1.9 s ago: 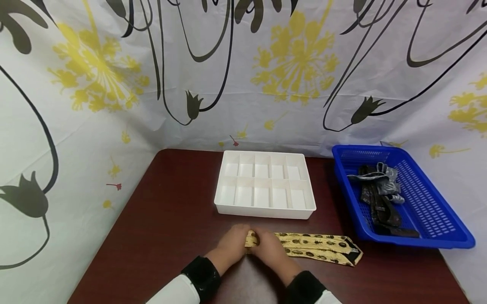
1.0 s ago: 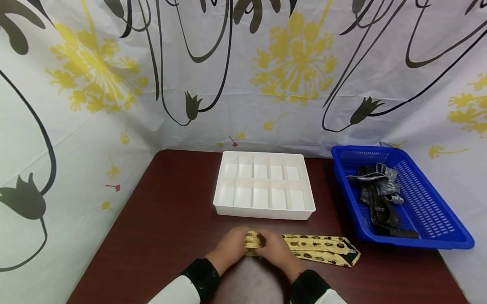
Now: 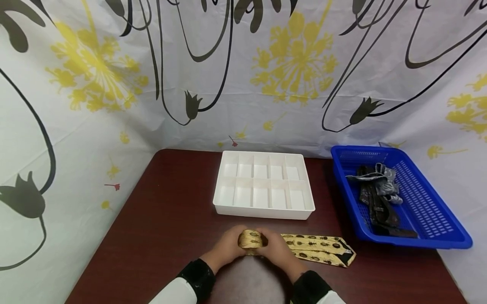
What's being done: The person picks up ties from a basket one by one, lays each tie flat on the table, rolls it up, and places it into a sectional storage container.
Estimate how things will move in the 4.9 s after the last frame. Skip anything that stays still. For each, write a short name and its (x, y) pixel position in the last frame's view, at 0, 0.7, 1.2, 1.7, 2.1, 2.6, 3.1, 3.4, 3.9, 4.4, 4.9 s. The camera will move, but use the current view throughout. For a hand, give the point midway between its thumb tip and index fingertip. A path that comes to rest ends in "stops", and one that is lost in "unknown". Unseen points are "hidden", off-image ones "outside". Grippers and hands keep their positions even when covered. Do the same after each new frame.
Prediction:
yellow patterned tie: (301, 247) (299, 245) (297, 246) (296, 246) (297, 246) (296, 246) (295, 245) (295, 244) (295, 242) (257, 239) (257, 240)

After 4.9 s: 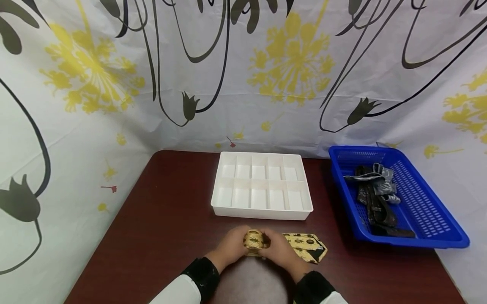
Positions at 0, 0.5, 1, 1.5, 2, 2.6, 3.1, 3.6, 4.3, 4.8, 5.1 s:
left hand: (252, 245) (252, 240) (258, 244) (252, 241) (255, 240) (256, 242) (256, 243) (260, 242) (260, 242) (259, 241) (265, 243)

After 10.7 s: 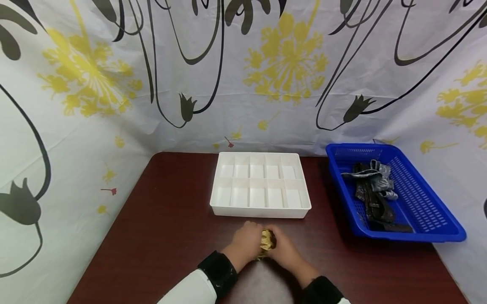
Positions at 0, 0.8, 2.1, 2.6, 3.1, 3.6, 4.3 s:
yellow patterned tie: (266, 241) (260, 251) (221, 189) (224, 190) (224, 185) stops
left hand: (263, 244) (264, 240) (225, 185) (225, 184) (232, 190) stops
right hand: (266, 242) (261, 246) (311, 194) (310, 196) (310, 196) (309, 195) (318, 201)

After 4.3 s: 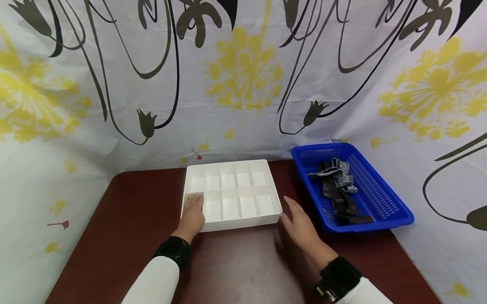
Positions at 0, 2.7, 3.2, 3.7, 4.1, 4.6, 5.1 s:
yellow patterned tie: (193, 198) (192, 209) stops
dark brown floral tie: (340, 199) (333, 201) (337, 201) (341, 202) (358, 190) (364, 166) (362, 132)
left hand: (202, 202) (332, 226) (332, 227) (331, 227) (330, 227) (327, 224) (311, 199)
right hand: (287, 204) (350, 216) unknown

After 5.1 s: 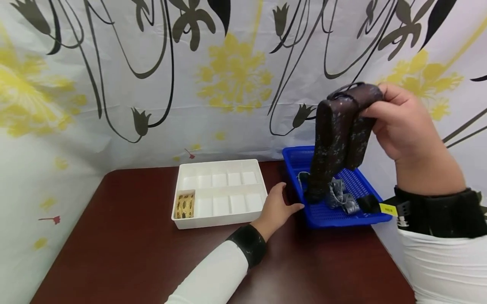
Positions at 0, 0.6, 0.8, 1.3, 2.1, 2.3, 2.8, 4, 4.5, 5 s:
dark brown floral tie: (339, 131) (333, 104) (343, 100) (303, 184) (272, 250) (268, 250) (270, 250) (265, 251) stops
left hand: (298, 195) (311, 200) (292, 196) (224, 203) (184, 254) (181, 255) (178, 259) (174, 267) (169, 268) (186, 262)
right hand: (363, 105) (374, 78) (400, 89) (373, 166) (345, 244) (340, 247) (337, 252) (342, 247) (341, 246) (320, 245)

